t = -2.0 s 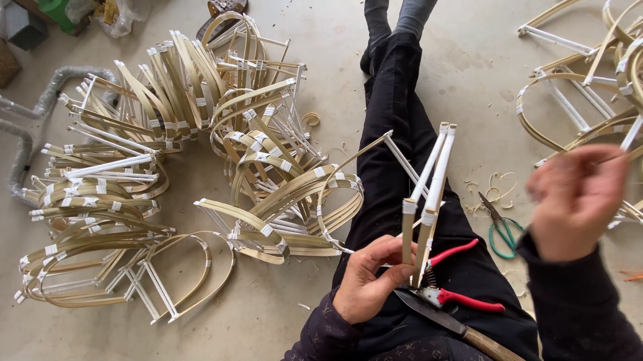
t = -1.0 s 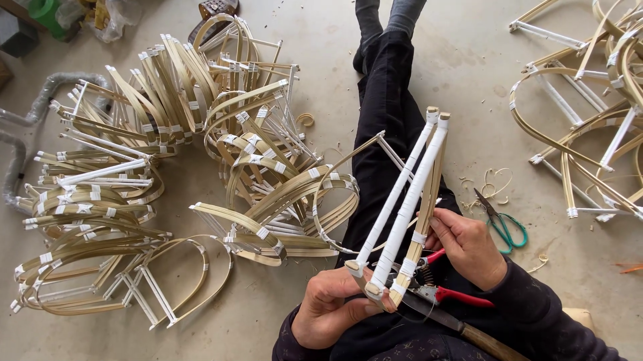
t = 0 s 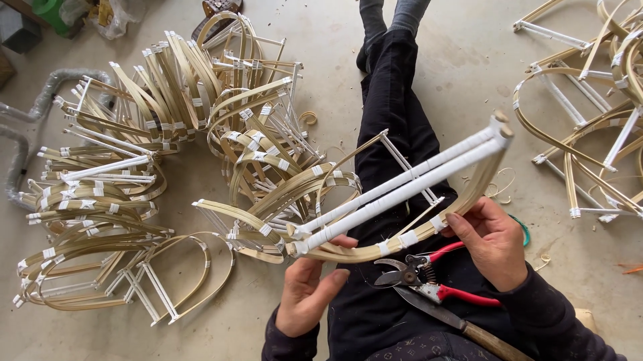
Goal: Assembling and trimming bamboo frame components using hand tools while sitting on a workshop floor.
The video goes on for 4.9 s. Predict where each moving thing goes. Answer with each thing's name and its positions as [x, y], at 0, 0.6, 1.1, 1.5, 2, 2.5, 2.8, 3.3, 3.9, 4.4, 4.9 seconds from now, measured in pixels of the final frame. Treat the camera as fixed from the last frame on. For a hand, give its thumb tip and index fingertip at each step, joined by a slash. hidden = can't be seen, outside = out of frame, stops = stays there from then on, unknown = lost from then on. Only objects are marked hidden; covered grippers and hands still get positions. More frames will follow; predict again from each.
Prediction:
double bamboo arch frame with white crossbars: [412, 201] [379, 172] [333, 183] [342, 193] [372, 211] [449, 241] [467, 256] [411, 207] [438, 230] [403, 195] [420, 206]
green-handled scissors: [516, 227] [516, 227] [524, 219] [508, 220] [534, 223] [469, 279] [466, 279] [448, 272] [456, 279] [452, 257] [462, 257]
left hand: [345, 272]/[346, 247] [357, 259]/[351, 239] [328, 248]/[320, 220] [335, 250]/[328, 223] [343, 254]/[341, 235] [362, 262]/[357, 237] [371, 262]/[364, 240] [360, 263]/[355, 241] stops
right hand: [453, 221]/[449, 209] [487, 207]/[482, 210] [504, 226]/[506, 221] [500, 234]/[511, 223] [514, 240]/[512, 230] [479, 267]/[439, 300] [479, 258]/[445, 296] [455, 261]/[430, 284] [463, 261]/[426, 291] [433, 276]/[449, 253] [436, 281]/[446, 240]

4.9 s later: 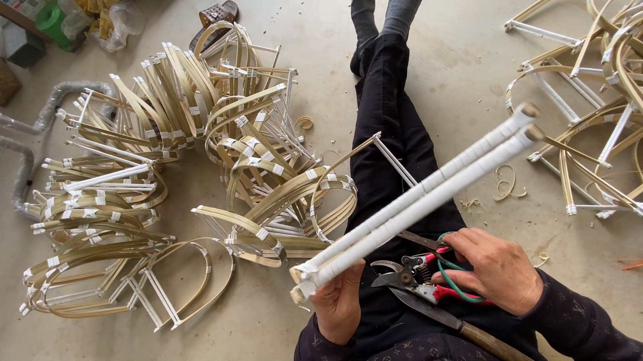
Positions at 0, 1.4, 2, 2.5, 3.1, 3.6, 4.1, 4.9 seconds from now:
double bamboo arch frame with white crossbars: [414, 206] [425, 240] [405, 235] [364, 182] [412, 228] [410, 217] [335, 203] [308, 207]
green-handled scissors: [446, 257] [444, 291] [441, 304] [454, 288] [455, 297] [443, 300] [457, 271] [455, 275]
left hand: [358, 265]/[350, 243] [373, 269]/[359, 248] [370, 267]/[363, 243] [358, 254]/[351, 227] [373, 263]/[369, 237] [377, 267]/[373, 242] [360, 252]/[361, 237] [368, 256]/[368, 247]
right hand: [434, 280]/[443, 239] [457, 261]/[432, 304] [447, 280]/[416, 323] [452, 291]/[427, 289] [458, 268]/[433, 320] [444, 291]/[424, 321] [442, 289]/[438, 255] [439, 275]/[444, 260]

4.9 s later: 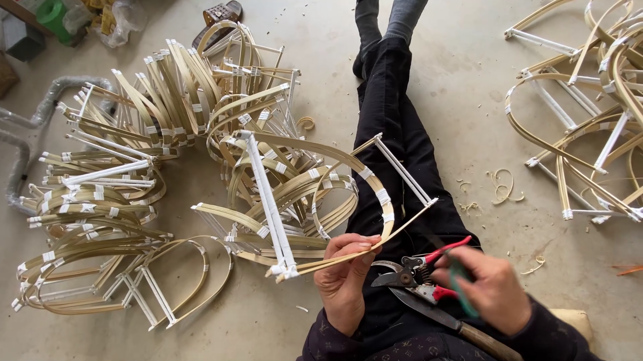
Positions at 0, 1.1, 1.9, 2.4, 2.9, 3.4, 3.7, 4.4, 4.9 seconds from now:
double bamboo arch frame with white crossbars: [311, 206] [362, 247] [343, 234] [342, 225] [351, 238] [357, 218] [369, 225] [376, 241] [382, 240]
green-handled scissors: [454, 276] [454, 245] [467, 238] [473, 242] [474, 246] [477, 239] [481, 231] [478, 232] [483, 230]
left hand: [369, 255]/[370, 246] [416, 305]/[417, 295] [391, 299]/[393, 293] [375, 296]/[375, 290] [392, 310]/[389, 305] [369, 293]/[370, 287] [393, 310]/[394, 306] [413, 325]/[411, 320] [405, 330]/[406, 324]
right hand: [438, 276]/[443, 261] [440, 251]/[452, 231] [448, 252]/[463, 217] [453, 258]/[468, 222] [455, 251]/[461, 234] [462, 243]/[470, 228] [463, 244]/[481, 217] [464, 241]/[479, 218] [465, 241]/[479, 210]

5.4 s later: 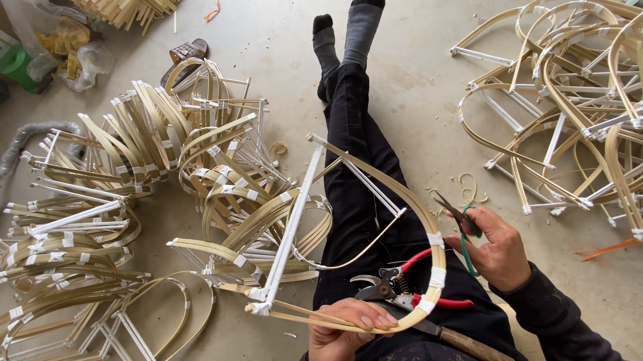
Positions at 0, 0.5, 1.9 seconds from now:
double bamboo arch frame with white crossbars: [354, 239] [347, 234] [368, 233]
green-handled scissors: [462, 227] [460, 234] [463, 245]
left hand: [370, 331]/[370, 324] [358, 328]/[360, 322] [369, 315]/[373, 309]
right hand: [446, 240]/[455, 213] [444, 253]/[452, 213] [451, 252]/[458, 238]

